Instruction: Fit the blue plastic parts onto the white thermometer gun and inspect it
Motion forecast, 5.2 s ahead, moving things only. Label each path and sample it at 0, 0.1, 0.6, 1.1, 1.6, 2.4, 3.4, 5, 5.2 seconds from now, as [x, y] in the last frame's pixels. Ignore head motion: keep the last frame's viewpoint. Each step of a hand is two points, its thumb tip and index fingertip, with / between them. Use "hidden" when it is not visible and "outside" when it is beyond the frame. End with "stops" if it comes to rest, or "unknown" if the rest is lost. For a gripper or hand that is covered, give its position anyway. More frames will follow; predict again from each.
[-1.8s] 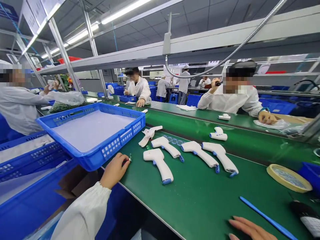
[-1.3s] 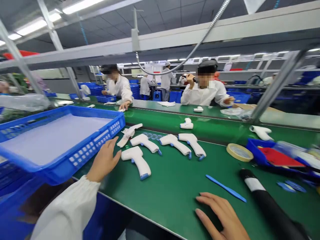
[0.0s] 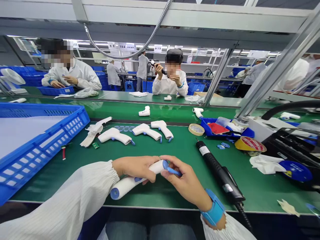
white thermometer gun: [138, 179] [137, 179] [148, 166] [144, 164] [154, 159] [152, 160] [149, 135] hidden hidden
blue plastic pry tool: [173, 171] [173, 166] [184, 164] [176, 166] [182, 167] [180, 167] [185, 163] hidden hidden
blue battery cover: [165, 165] [166, 162] [176, 161] [168, 169] [178, 166] [176, 166] [156, 165] hidden hidden
left hand: [153, 180]/[161, 171] [155, 181]/[163, 173] [138, 145]/[149, 153] [135, 144]/[140, 147] [135, 143]/[135, 167] [136, 143]/[141, 160] [161, 142]/[161, 141] unknown
right hand: [161, 170]/[159, 157] [165, 161]/[162, 159] [178, 151]/[171, 160] [168, 162]/[167, 169] [176, 157]/[178, 173] [176, 159]/[176, 172] [187, 176]/[180, 163] [252, 108]/[253, 111] unknown

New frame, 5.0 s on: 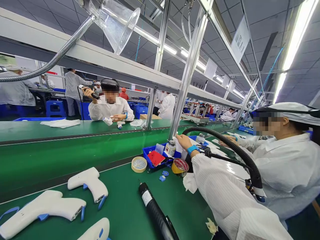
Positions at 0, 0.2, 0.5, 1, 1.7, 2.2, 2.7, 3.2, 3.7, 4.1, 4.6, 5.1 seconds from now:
white wiping cloth: hidden hidden hidden [168, 152] outside outside outside [182, 176] [172, 152] [173, 156] stops

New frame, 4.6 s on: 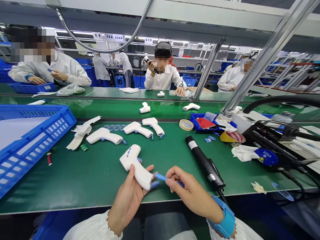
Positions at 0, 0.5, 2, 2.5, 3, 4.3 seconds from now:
white thermometer gun: [135, 165] [137, 163] [142, 158] hidden hidden [132, 162]
blue plastic pry tool: [169, 180] [170, 185] [174, 173] hidden hidden [177, 154]
blue battery cover: [154, 185] [159, 186] hidden hidden hidden [171, 169]
left hand: [136, 164]/[141, 161] [137, 162]/[144, 159] [164, 176]/[165, 166] unknown
right hand: [167, 178]/[168, 182] [167, 181]/[169, 187] [170, 172]/[172, 170] unknown

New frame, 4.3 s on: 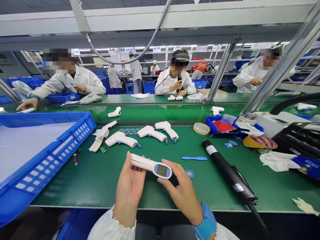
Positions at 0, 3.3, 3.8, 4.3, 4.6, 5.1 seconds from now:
white thermometer gun: [149, 165] hidden hidden [165, 206] [162, 196] [158, 168]
right hand: [160, 177]/[162, 161] [192, 204]/[183, 198] unknown

